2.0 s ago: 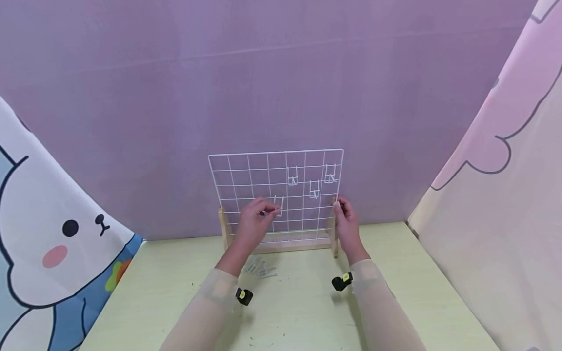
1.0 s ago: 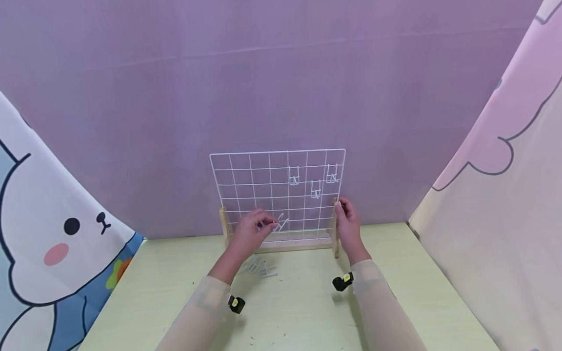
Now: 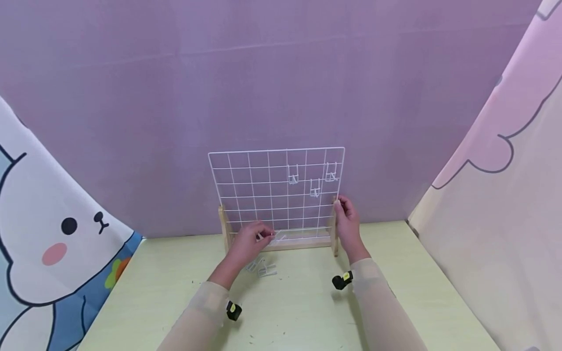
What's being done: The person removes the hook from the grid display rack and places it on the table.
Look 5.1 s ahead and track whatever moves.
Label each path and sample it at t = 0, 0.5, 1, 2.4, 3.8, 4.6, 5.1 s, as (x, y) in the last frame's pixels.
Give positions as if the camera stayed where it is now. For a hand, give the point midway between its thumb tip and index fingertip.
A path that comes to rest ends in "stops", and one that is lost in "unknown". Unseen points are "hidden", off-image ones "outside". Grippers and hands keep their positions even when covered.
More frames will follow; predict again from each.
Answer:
white wire hook: (277, 238) (276, 244) (275, 247) (272, 256) stops
left hand: (272, 237) (272, 242) (270, 245) (270, 252) (275, 241) (285, 205) (291, 188)

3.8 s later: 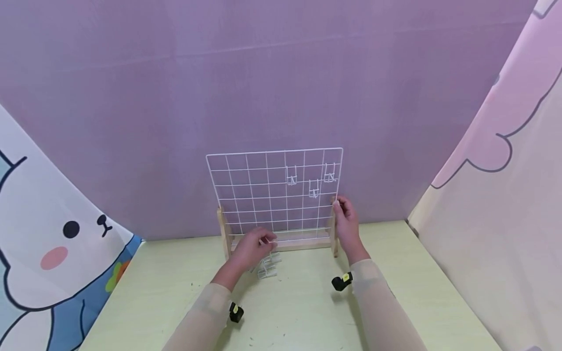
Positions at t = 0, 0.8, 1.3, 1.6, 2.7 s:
left hand: (274, 242) (284, 206) (289, 189) (294, 185) (296, 181)

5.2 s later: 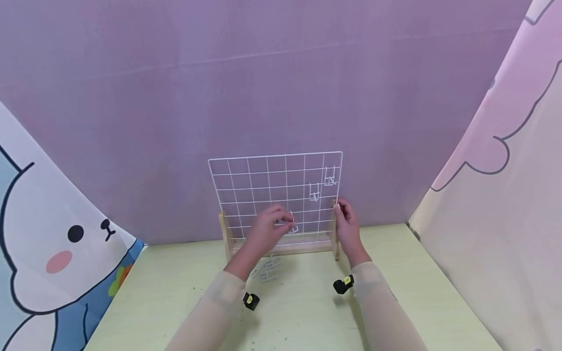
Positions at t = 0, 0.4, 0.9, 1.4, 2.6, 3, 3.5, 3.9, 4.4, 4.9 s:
white wire hook: (293, 225) (295, 239) (294, 250) (293, 259) (289, 273) stops
left hand: (294, 225) (296, 238) (295, 247) (295, 255) (289, 268) (288, 269) (287, 269) (287, 268) (287, 268) (289, 258)

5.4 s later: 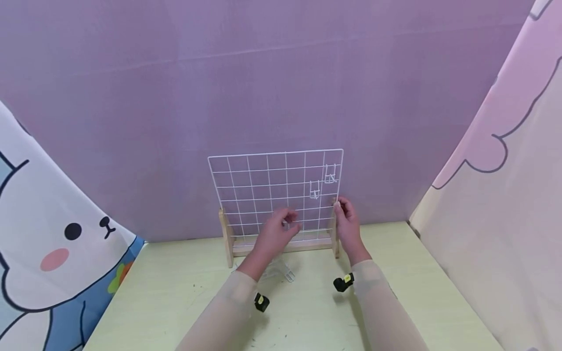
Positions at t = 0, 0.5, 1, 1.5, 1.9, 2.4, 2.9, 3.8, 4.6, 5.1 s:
white wire hook: (314, 190) (314, 190) (314, 190) (315, 191) (315, 191) (314, 190) (311, 184) (309, 191) (306, 212) (306, 220)
left hand: (299, 222) (312, 203) (317, 200) (318, 200) (317, 200) (315, 199) (311, 193) (305, 201) (302, 218) (300, 223)

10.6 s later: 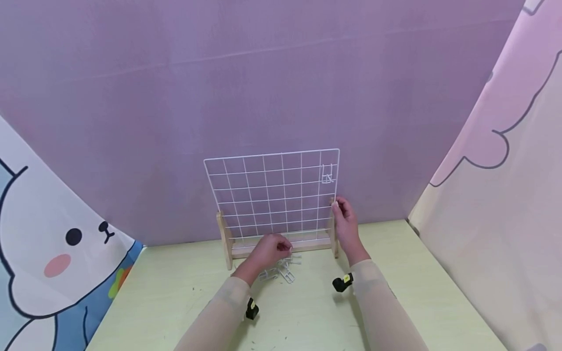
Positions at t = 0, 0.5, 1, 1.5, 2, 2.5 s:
left hand: (289, 252) (288, 249) (292, 239) (304, 220) (317, 200) (326, 186)

